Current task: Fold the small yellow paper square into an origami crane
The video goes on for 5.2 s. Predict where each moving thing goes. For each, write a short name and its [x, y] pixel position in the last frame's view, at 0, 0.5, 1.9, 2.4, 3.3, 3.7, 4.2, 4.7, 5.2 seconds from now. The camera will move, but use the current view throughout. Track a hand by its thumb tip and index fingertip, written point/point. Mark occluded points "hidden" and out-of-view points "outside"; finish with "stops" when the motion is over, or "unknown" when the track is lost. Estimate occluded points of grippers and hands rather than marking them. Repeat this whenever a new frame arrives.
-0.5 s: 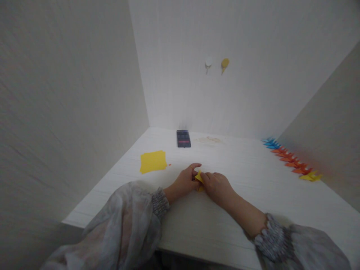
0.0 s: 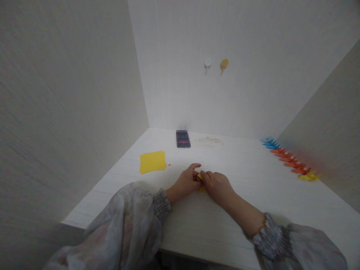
left hand: [201, 186]/[201, 167] [201, 178]/[201, 171] [199, 174]/[201, 170] [201, 173]/[201, 166] [198, 173]/[204, 169] [197, 173]/[201, 172] [200, 171]/[200, 170] [200, 172]/[198, 165] [204, 180]/[204, 167]
right hand: [205, 179]/[202, 176] [205, 178]/[200, 173] [207, 176]/[199, 171] [208, 175]/[201, 169] [209, 176]/[201, 173] [210, 174]/[203, 173] [209, 173]/[204, 167] [207, 175]/[205, 167] [208, 177]/[203, 167]

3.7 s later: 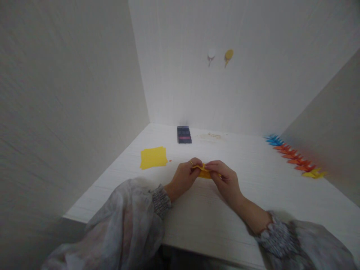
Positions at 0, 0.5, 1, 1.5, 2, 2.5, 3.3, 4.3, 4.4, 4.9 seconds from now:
left hand: [198, 169]/[203, 168] [201, 167]/[202, 166] [202, 168]/[199, 162] [206, 177]/[206, 164] [205, 177]/[208, 164] [204, 168]/[199, 160] [203, 165]/[202, 164] [206, 176]/[207, 164] [206, 174]/[207, 164] [208, 180]/[209, 168]

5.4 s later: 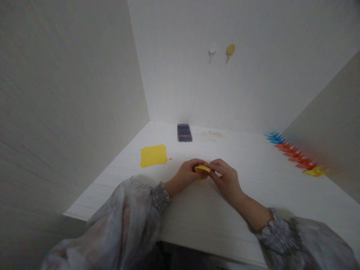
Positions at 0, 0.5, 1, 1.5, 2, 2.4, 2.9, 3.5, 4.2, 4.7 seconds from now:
folded yellow origami paper: [202, 170] [201, 171] [202, 173] [202, 174] [202, 171] [202, 173] [203, 172] [202, 170] [204, 162] [205, 160]
left hand: [209, 177]/[208, 165] [208, 176]/[208, 169] [208, 176]/[208, 170] [209, 177]/[208, 171] [208, 173]/[207, 168] [209, 172]/[208, 170] [207, 171]/[206, 167] [206, 170]/[205, 166] [204, 163]/[207, 157] [204, 165]/[205, 157]

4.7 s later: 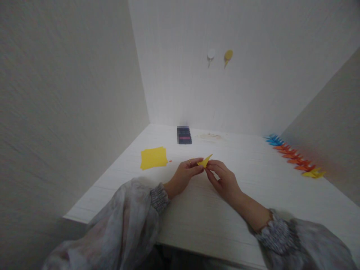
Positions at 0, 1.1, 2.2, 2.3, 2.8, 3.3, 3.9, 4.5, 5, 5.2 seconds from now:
folded yellow origami paper: [205, 162] [208, 163] [197, 169] [198, 172] [201, 162] [202, 169] [204, 170] [205, 175] [205, 178] [206, 180]
left hand: [203, 167]/[205, 159] [205, 167]/[207, 159] [198, 160]/[198, 167] [201, 165]/[198, 170] [200, 162]/[196, 163] [204, 169]/[200, 165] [203, 166]/[200, 167] [207, 176]/[204, 172] [207, 179]/[206, 174] [208, 181]/[206, 176]
right hand: [209, 172]/[205, 169] [211, 168]/[209, 161] [210, 177]/[198, 177] [211, 176]/[199, 176] [211, 167]/[211, 161] [206, 169]/[202, 166] [206, 169]/[202, 168] [209, 167]/[206, 168] stops

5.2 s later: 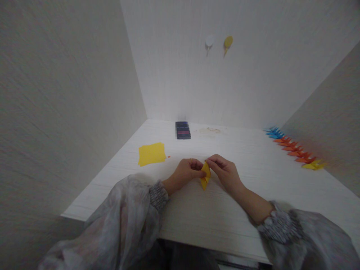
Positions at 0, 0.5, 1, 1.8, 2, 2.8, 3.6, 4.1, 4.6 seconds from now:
folded yellow origami paper: [206, 174] [202, 166] [201, 166] stops
left hand: [208, 175]/[206, 170] [205, 167]/[202, 163] [202, 164]/[199, 162] [202, 164]/[200, 158] [202, 165]/[201, 159] [203, 165]/[203, 161] [204, 167]/[205, 163] [204, 166]/[205, 163] [206, 165]/[206, 165]
right hand: [209, 162]/[206, 165] [207, 161]/[204, 162] [202, 166]/[204, 166] [203, 169]/[201, 160] [206, 167]/[202, 160] [207, 165]/[208, 162] [207, 165]/[211, 168] [206, 165]/[209, 166] [207, 166]/[205, 166]

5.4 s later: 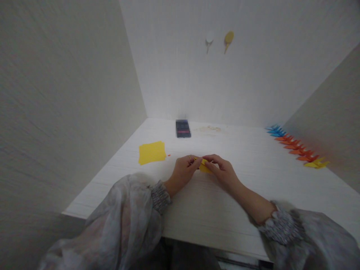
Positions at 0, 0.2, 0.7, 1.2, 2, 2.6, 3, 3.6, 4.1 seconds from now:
folded yellow origami paper: [204, 166] [205, 167] [204, 166] [202, 159] [204, 166] stops
left hand: [201, 159]/[204, 161] [201, 158]/[203, 163] [204, 163]/[202, 161] [200, 158]/[197, 157] [207, 167]/[205, 161] stops
right hand: [206, 162]/[202, 159] [206, 162]/[203, 161] [210, 158]/[205, 157] [208, 162]/[206, 160] [211, 163]/[206, 161] [216, 161]/[208, 160] [212, 162]/[207, 159] [213, 160]/[209, 163] [211, 161]/[208, 160]

